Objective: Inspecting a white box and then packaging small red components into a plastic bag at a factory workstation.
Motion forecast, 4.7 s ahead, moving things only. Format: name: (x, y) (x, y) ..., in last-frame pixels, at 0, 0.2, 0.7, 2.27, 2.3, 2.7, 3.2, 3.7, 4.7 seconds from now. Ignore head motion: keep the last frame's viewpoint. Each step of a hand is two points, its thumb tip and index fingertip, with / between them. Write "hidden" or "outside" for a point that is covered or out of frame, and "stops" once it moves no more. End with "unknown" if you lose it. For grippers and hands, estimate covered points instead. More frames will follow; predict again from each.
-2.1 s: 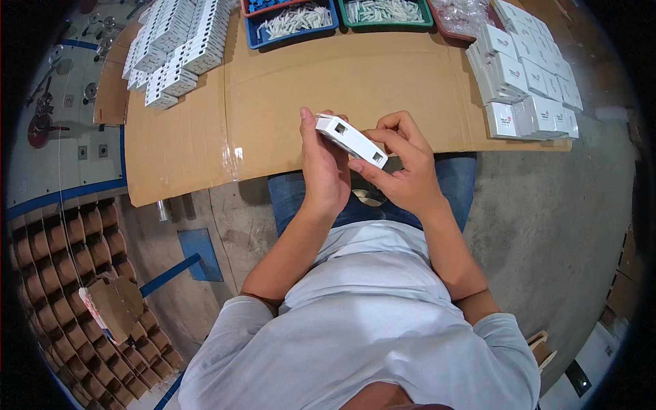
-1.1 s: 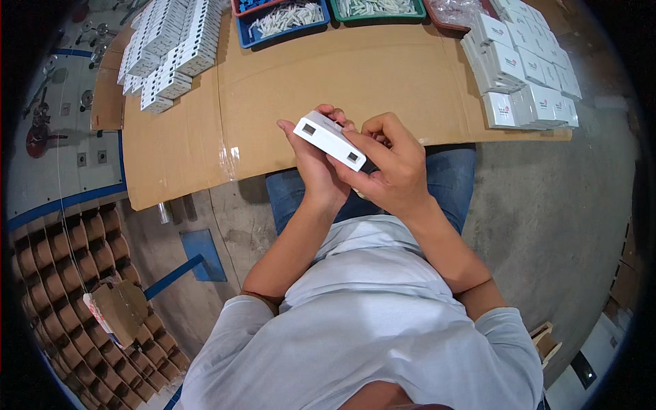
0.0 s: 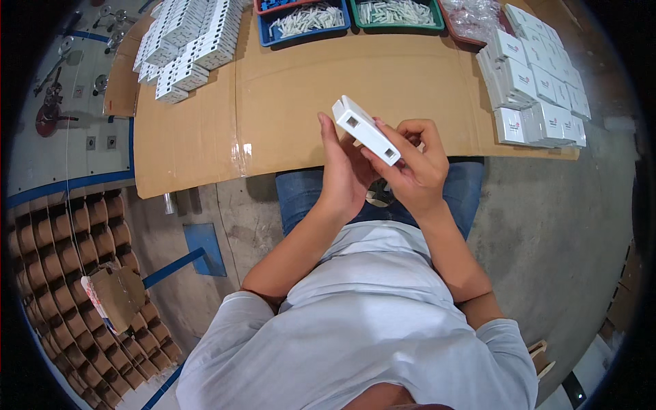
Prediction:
white plastic box with two ports: (366, 131) (363, 131) (348, 127) (339, 126) (340, 126) (344, 131) (364, 128) (368, 131) (373, 128)
left hand: (324, 114)/(373, 120) (320, 114)/(370, 118) (336, 122)/(357, 119) (336, 127)/(347, 113) (330, 126)/(345, 109) (339, 127)/(338, 101) (391, 157)/(336, 94) (396, 162)/(343, 95) (350, 126)/(372, 118)
right hand: (368, 157)/(381, 125) (371, 159)/(381, 124) (371, 155)/(372, 124) (368, 164)/(360, 122) (370, 164)/(361, 122) (375, 165)/(362, 124) (379, 153)/(377, 116) (371, 154)/(380, 115) (387, 142)/(384, 123)

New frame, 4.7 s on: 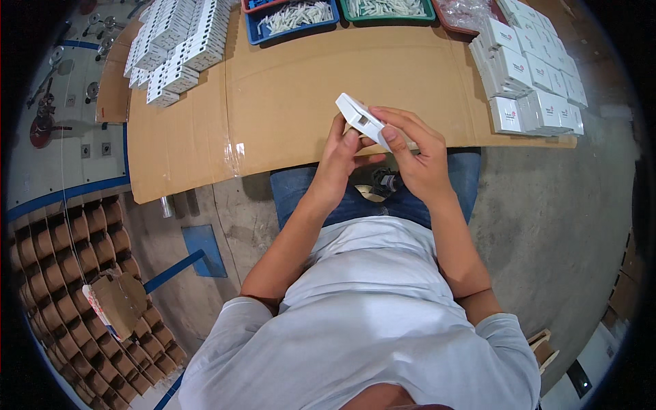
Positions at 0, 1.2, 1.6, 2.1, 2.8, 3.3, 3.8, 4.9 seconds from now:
white plastic box with two ports: (365, 122) (353, 138) (352, 145) (338, 143) (347, 117) (362, 136) stops
left hand: (341, 121)/(364, 112) (369, 148)/(354, 107) (369, 159)/(357, 118) (349, 146)/(342, 106) (326, 118)/(349, 109) (349, 123)/(372, 126) (349, 126)/(377, 127) (352, 134)/(377, 135)
right hand: (380, 135)/(376, 116) (355, 170)/(354, 166) (354, 177)/(357, 176) (355, 176)/(345, 149) (357, 158)/(361, 123) (353, 164)/(356, 115) (356, 160)/(354, 113) (364, 157)/(355, 124)

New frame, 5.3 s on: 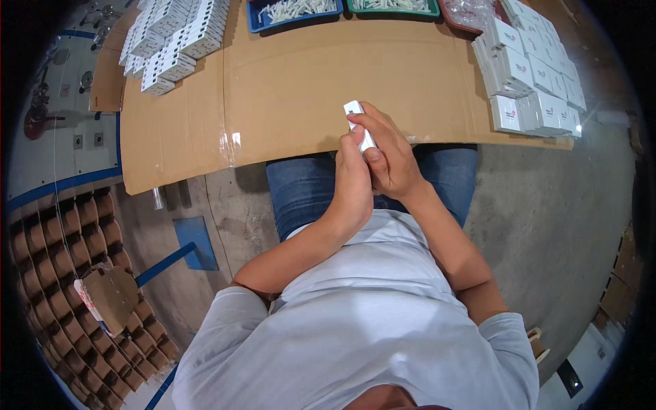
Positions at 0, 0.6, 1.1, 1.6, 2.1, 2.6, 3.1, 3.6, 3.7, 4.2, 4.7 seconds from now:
white plastic box with two ports: (360, 127) (351, 131) (344, 139) (340, 137) (358, 140) (350, 121) (378, 109) (387, 110) (386, 111) (383, 117) (381, 123)
left hand: (351, 127)/(376, 127) (343, 130)/(369, 128) (335, 140)/(363, 132) (328, 134)/(357, 126) (358, 132)/(371, 124) (336, 105)/(368, 113) (375, 105)/(384, 96) (386, 113)/(393, 99) (388, 117)/(395, 102) (377, 123)/(384, 106) (387, 143)/(360, 86)

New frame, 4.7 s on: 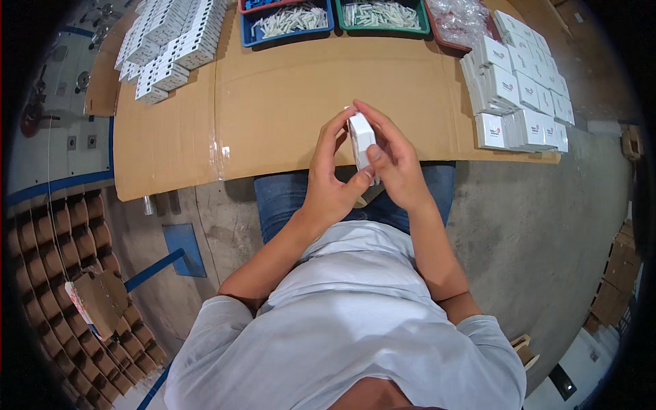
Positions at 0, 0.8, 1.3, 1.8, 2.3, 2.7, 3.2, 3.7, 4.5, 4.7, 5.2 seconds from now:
white plastic box with two ports: (363, 146) (357, 143) (354, 146) (349, 147) (350, 152) (354, 142) (340, 139) (340, 144) (340, 144) (339, 143) (346, 142)
left hand: (368, 165)/(344, 109) (347, 139)/(371, 142) (348, 144)/(370, 145) (344, 144)/(368, 146) (339, 145)/(364, 143) (367, 156)/(359, 127) (357, 155)/(337, 122) (350, 144)/(342, 131) (339, 132)/(341, 132) (333, 129)/(342, 131) (302, 119)/(356, 128)
right hand: (368, 143)/(361, 105) (349, 170)/(350, 127) (351, 171)/(345, 134) (352, 167)/(343, 136) (358, 166)/(343, 132) (383, 170)/(355, 116) (354, 166)/(347, 128) (359, 153)/(347, 126) (358, 144)/(346, 128) (370, 134)/(353, 123) (393, 127)/(392, 150)

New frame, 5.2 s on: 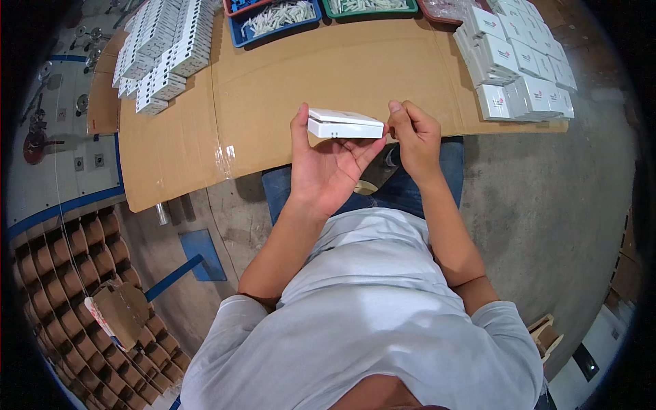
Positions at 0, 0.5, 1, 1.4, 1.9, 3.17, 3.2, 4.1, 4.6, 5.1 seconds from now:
white plastic box with two ports: (345, 124) (334, 124) (339, 126) (362, 136) (346, 154) (331, 169) (331, 169) (330, 174) (364, 134) (364, 135)
left hand: (298, 106)/(354, 110) (294, 110)/(358, 116) (320, 119)/(352, 106) (377, 167)/(350, 97) (373, 199)/(339, 111) (345, 196)/(324, 138) (345, 196)/(325, 138) (350, 200)/(320, 142) (379, 194)/(334, 99) (382, 190)/(332, 106)
right hand: (391, 105)/(394, 129) (384, 111)/(393, 133) (385, 110)/(389, 132) (383, 109)/(373, 95) (339, 141)/(339, 111) (328, 166)/(316, 130) (329, 166)/(316, 130) (332, 166)/(318, 127) (377, 176)/(371, 97) (386, 188)/(368, 104)

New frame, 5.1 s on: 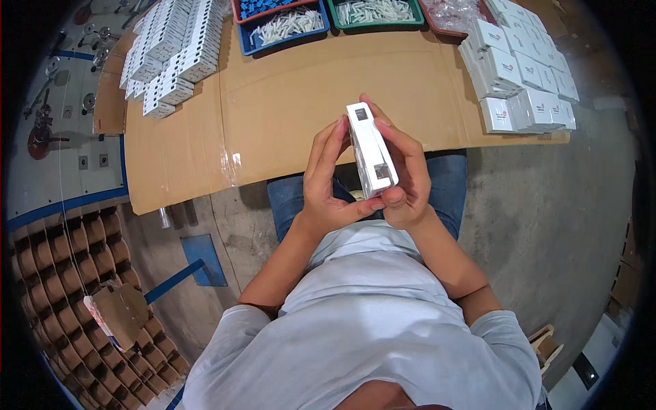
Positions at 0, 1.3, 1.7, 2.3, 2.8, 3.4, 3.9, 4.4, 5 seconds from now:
white plastic box with two ports: (371, 150) (345, 129) (351, 133) (363, 139) (363, 140) (365, 145) (365, 143) (358, 145) (342, 161)
left hand: (387, 203)/(340, 119) (338, 128)/(348, 123) (340, 128)/(357, 128) (359, 138)/(371, 132) (364, 143)/(374, 129) (360, 144)/(378, 143) (361, 144)/(378, 141) (371, 163)/(331, 108) (372, 197)/(329, 118)
right hand: (392, 202)/(376, 119) (355, 168)/(359, 122) (356, 169)/(363, 120) (368, 163)/(359, 117) (379, 160)/(361, 123) (385, 154)/(362, 127) (391, 154)/(363, 123) (397, 137)/(377, 102) (330, 156)/(331, 124)

